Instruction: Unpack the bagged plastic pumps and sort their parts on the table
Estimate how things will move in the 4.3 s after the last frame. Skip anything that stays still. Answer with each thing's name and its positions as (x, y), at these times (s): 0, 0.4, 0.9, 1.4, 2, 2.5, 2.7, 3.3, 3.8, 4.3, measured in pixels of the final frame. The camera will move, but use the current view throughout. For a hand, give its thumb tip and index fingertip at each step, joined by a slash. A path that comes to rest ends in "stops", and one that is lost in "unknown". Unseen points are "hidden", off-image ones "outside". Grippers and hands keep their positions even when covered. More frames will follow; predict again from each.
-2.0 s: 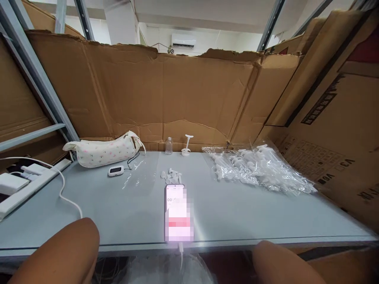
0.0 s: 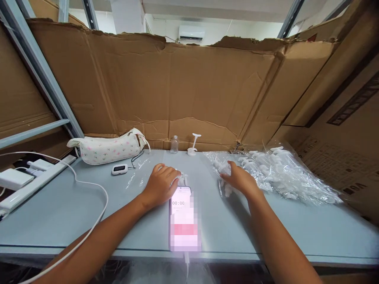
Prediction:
clear plastic pump bag: (225, 174) (201, 170) (188, 166) (185, 165) (190, 160) (184, 159) (186, 161) (193, 159) (195, 160) (196, 155)
white plastic pump parts: (226, 180) (204, 174) (193, 171) (186, 167) (190, 163) (187, 161) (189, 163) (193, 162) (194, 164) (199, 161)
left hand: (176, 179)/(180, 178) (179, 184)/(187, 179) (183, 188)/(190, 177) (172, 164)/(173, 160) (169, 160)/(171, 151) (159, 154)/(162, 145) (160, 154)/(163, 147) (175, 174)/(173, 161) (176, 178)/(173, 168) (172, 165)/(171, 158)
right hand: (223, 174)/(228, 163) (212, 176)/(207, 163) (204, 175)/(196, 164) (207, 174)/(195, 167) (210, 166)/(225, 145) (209, 162)/(204, 160) (209, 161)/(199, 163) (216, 161)/(209, 155) (216, 161)/(208, 152) (225, 156)/(212, 152)

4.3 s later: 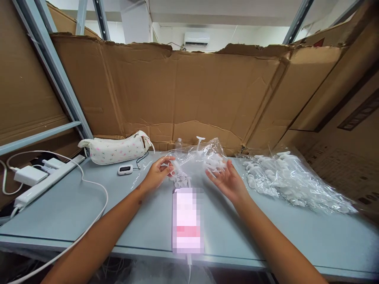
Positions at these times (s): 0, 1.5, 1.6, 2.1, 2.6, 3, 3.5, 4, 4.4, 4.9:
clear plastic pump bag: (200, 158) (215, 153) (215, 153) (213, 155) (210, 157) (211, 157) (210, 159) (210, 152) (208, 150) (207, 140)
white plastic pump parts: (203, 163) (226, 160) (226, 160) (221, 162) (215, 165) (214, 166) (210, 167) (208, 163) (192, 166) (189, 163)
left hand: (176, 167)/(175, 160) (171, 168)/(175, 166) (173, 168)/(176, 162) (173, 162)/(177, 161) (172, 162)/(178, 158) (172, 164)/(178, 163) (179, 174)/(184, 171) (183, 173)/(188, 167) (175, 164)/(182, 163) (167, 160)/(174, 161)
right hand: (229, 159)/(216, 155) (236, 157)/(232, 152) (236, 157)/(231, 152) (232, 158)/(228, 154) (228, 160)/(223, 151) (229, 161)/(222, 151) (228, 162)/(222, 152) (225, 163)/(222, 155) (229, 160)/(221, 154) (225, 165)/(219, 150)

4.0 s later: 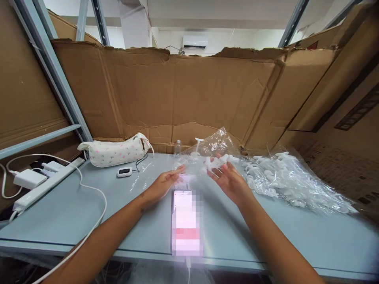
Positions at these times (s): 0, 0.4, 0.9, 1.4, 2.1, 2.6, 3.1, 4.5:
clear plastic pump bag: (208, 154) (207, 152) (205, 142) (210, 152) (215, 155) (225, 152) (223, 155) (189, 191)
white plastic pump parts: (206, 165) (190, 168) (188, 164) (188, 173) (189, 171) (185, 172) (185, 172) hidden
left hand: (181, 175)/(187, 169) (174, 166)/(181, 165) (166, 162)/(173, 163) (174, 167)/(183, 168) (179, 183)/(187, 174) (180, 183)/(187, 176) (179, 176)/(183, 169) (183, 179)/(184, 163)
right hand: (223, 164)/(220, 157) (227, 161)/(220, 155) (223, 167)/(217, 152) (205, 177)/(202, 160) (211, 168)/(208, 161) (219, 164)/(218, 157) (224, 165)/(229, 155) (202, 181)/(194, 173)

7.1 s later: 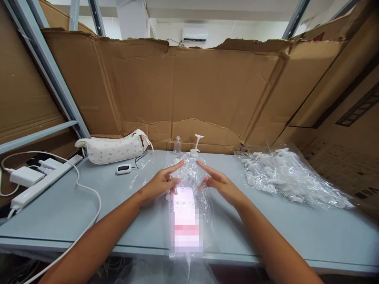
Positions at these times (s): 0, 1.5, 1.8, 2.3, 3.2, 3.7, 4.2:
clear plastic pump bag: (189, 201) (190, 176) (193, 170) (188, 161) (188, 162) (182, 162) (153, 168)
left hand: (183, 180)/(184, 162) (182, 178)/(183, 162) (186, 185)/(191, 171) (185, 181)/(190, 169) (183, 179)/(182, 160) (173, 178)/(172, 160) (148, 171)/(151, 166)

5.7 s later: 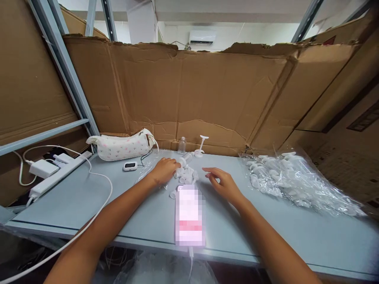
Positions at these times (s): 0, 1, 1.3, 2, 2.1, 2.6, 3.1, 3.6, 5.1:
clear plastic pump bag: hidden hidden hidden (261, 173) (261, 173) (262, 174) (242, 172) (231, 176) (229, 177)
left hand: (175, 170)/(179, 170) (177, 171)/(181, 169) (176, 173)/(182, 171) (179, 173)/(182, 171) (180, 175)/(181, 175) (180, 176)/(183, 177) (177, 172)/(179, 171) stops
right hand: (210, 176)/(202, 171) (209, 178)/(201, 174) (209, 178)/(200, 175) (222, 169)/(217, 165) (232, 166)/(230, 161) (250, 172)/(257, 170) (241, 168)/(243, 167) (235, 169)/(249, 164) (232, 164)/(233, 161)

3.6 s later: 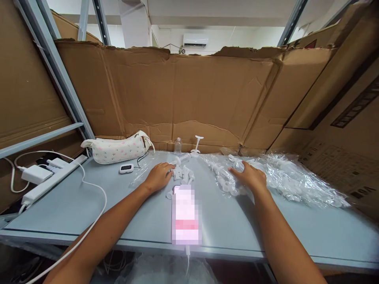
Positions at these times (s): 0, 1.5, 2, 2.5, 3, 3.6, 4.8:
clear plastic pump bag: (226, 174) (224, 176) (225, 160) (201, 172) (202, 164) (192, 171) (193, 187)
left hand: (172, 172)/(175, 170) (173, 170)/(176, 170) (183, 171)/(185, 169) (197, 197)/(193, 174) (188, 186)/(187, 168) (178, 173)/(173, 155) (166, 165)/(169, 166)
right hand: (230, 168)/(243, 163) (226, 163)/(228, 160) (239, 154)/(238, 148) (218, 164)/(216, 157) (220, 163)/(215, 163) (205, 177)/(199, 168) (200, 192)/(191, 186)

